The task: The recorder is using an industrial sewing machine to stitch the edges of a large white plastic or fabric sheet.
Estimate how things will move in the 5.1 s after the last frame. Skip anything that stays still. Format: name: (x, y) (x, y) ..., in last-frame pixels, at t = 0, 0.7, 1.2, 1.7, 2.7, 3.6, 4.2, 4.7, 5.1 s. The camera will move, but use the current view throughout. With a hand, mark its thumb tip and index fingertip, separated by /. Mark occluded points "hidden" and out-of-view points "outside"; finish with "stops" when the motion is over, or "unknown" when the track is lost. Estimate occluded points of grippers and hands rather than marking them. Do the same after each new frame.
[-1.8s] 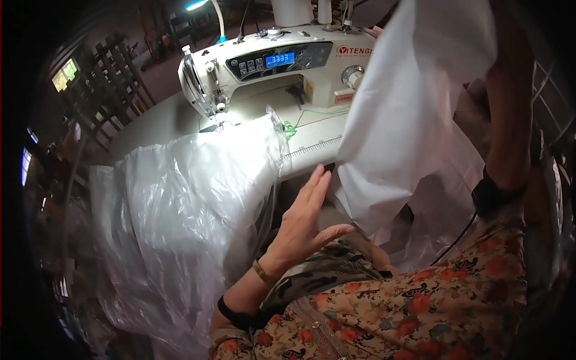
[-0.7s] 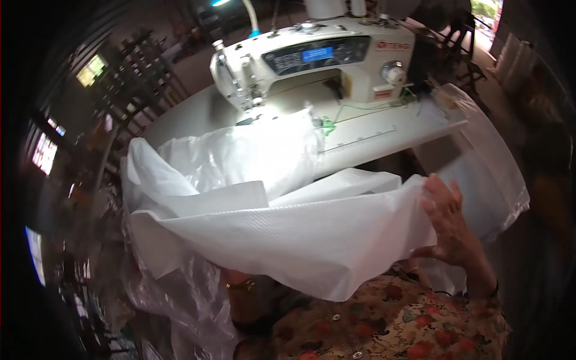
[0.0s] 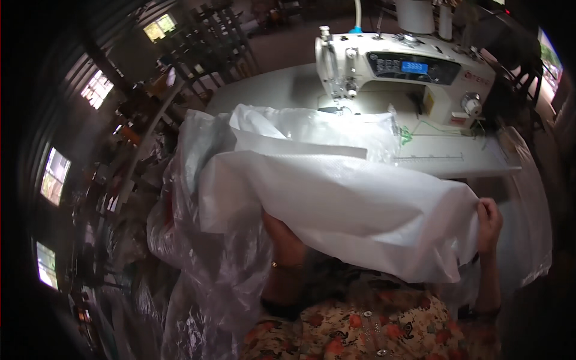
white woven sheet: (337, 202) (369, 187) (271, 39) (203, 178) (246, 210) (271, 202) (261, 184) (246, 195) (240, 195)
clear plastic liner bag: (225, 247) (225, 247) (225, 247) (225, 247) (225, 247) (225, 247) (400, 125) (376, 126) (346, 162)
left hand: (264, 199)/(277, 183) (274, 176)/(288, 169) (60, 143)/(51, 132) (174, 202)/(171, 193) (188, 261)/(185, 257) (154, 252)/(155, 243) (350, 142)/(345, 138) (354, 151)/(343, 148) (351, 142)/(339, 138)
right hand: (479, 203)/(477, 204) (480, 143)/(465, 141) unknown

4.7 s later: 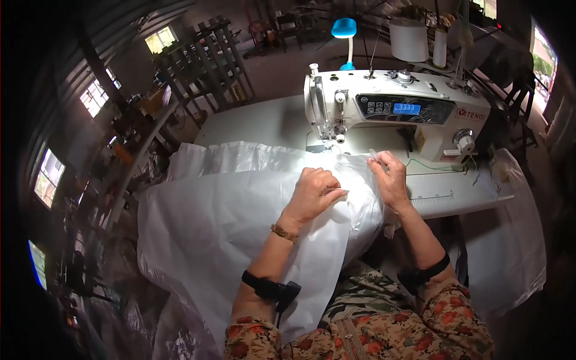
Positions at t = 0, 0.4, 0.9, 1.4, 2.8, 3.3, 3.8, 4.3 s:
white woven sheet: (236, 236) (230, 241) (227, 250) (219, 254) (237, 270) (248, 262) (240, 253) (231, 251)
clear plastic liner bag: (363, 202) (243, 334) outside outside (336, 355) (356, 290) hidden hidden
left hand: (345, 195)/(334, 192) (341, 197)/(328, 193) (338, 207)/(332, 206) (336, 197)/(327, 184) (350, 183)/(325, 181) (324, 170)/(313, 182) (330, 176)/(322, 187) (328, 164)/(332, 182)
right hand: (369, 163)/(374, 164) (351, 181)/(344, 182) (345, 195)/(333, 195) (351, 209)/(341, 202) (337, 203)/(331, 205) (345, 270)/(336, 264) (334, 205)/(331, 206) (332, 218)/(331, 185)

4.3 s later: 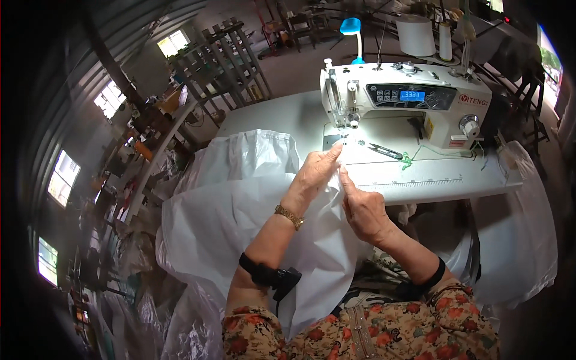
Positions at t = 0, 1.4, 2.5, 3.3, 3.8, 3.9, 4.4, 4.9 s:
white woven sheet: (252, 229) (254, 218) (253, 206) (263, 190) (261, 189) (259, 191) (259, 194) (262, 197)
clear plastic liner bag: hidden hidden (354, 218) (354, 211) (353, 207) (352, 208) (352, 212) (348, 205)
left hand: (341, 147)/(346, 164) (346, 146)/(336, 152) (351, 178)/(346, 157) (347, 164)/(341, 154) (346, 161)/(341, 154) (344, 161)/(339, 155) (342, 166)/(340, 160) (337, 162)/(335, 151)
right hand: (347, 199)/(344, 168) (354, 164)/(355, 152) (350, 160)/(347, 152) (352, 149)/(354, 150) (355, 130)/(358, 137) (354, 131)/(355, 137) (354, 133)/(354, 136) (354, 148)/(357, 151)

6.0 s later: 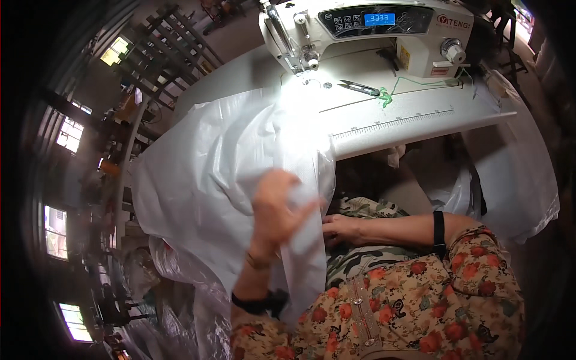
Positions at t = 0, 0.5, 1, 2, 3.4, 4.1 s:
white woven sheet: (234, 180) (226, 198) (231, 209) (236, 221) (233, 204) (245, 225)
clear plastic liner bag: (326, 184) (315, 229) (322, 230) (331, 228) hidden hidden
left hand: (306, 191)/(293, 179) (282, 248)/(283, 247) (286, 232)/(288, 230) (321, 243)/(317, 242) (283, 244)/(282, 247) (275, 234)/(275, 239)
right hand: (316, 231)/(309, 230) (341, 260)/(345, 264) (345, 200)/(328, 203) (336, 261)/(344, 253) (334, 197)/(333, 192) (347, 268)/(346, 271)

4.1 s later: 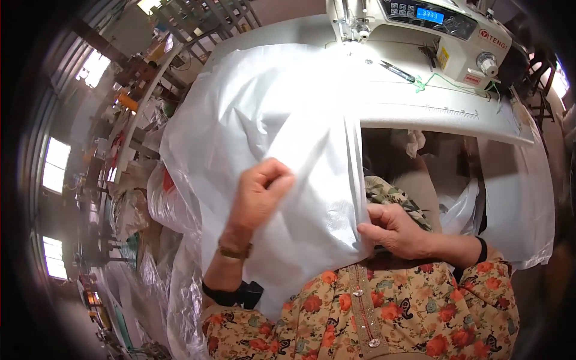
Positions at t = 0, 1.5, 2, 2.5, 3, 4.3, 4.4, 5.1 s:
white woven sheet: (265, 157) (244, 147) (250, 158) (254, 157) (257, 156) (256, 146) (256, 146) (254, 128)
left hand: (291, 177)/(289, 183) (322, 212)/(318, 213) (350, 209)/(343, 209) (371, 210)/(363, 208) (377, 216)/(371, 211) (358, 192)/(356, 187) (360, 192)/(358, 186) (353, 162)/(351, 160)
right hand: (356, 227)/(352, 233) (302, 185)/(295, 180) (348, 68)/(359, 67) (351, 66)/(354, 65) (359, 83)/(362, 80) (358, 88)/(359, 83) (357, 91)/(359, 85) (348, 84)/(350, 86)

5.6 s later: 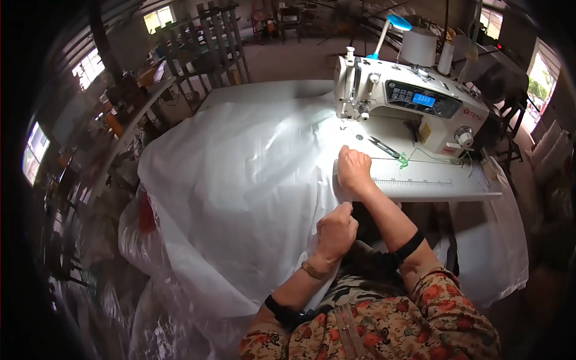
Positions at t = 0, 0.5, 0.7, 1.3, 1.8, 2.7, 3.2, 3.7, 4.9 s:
white woven sheet: (243, 193) (243, 180) (240, 177) (247, 190) (244, 196) (262, 205) (266, 221) (283, 232) (290, 243)
left hand: (350, 216)/(348, 215) (345, 202)/(342, 202) (342, 186)/(340, 186) (287, 283)/(278, 258) (218, 255)/(221, 247) (204, 252)/(206, 245) (244, 248)/(240, 247) (226, 229)/(219, 229) (294, 294)/(291, 293)
right hand: (346, 160)/(347, 158) (336, 159)/(337, 161) (333, 149)/(335, 152) (316, 239)/(312, 225) (309, 213)/(304, 208) (343, 281)/(328, 279) (353, 275)/(340, 274) (395, 274)/(387, 277) (323, 317)/(322, 312)

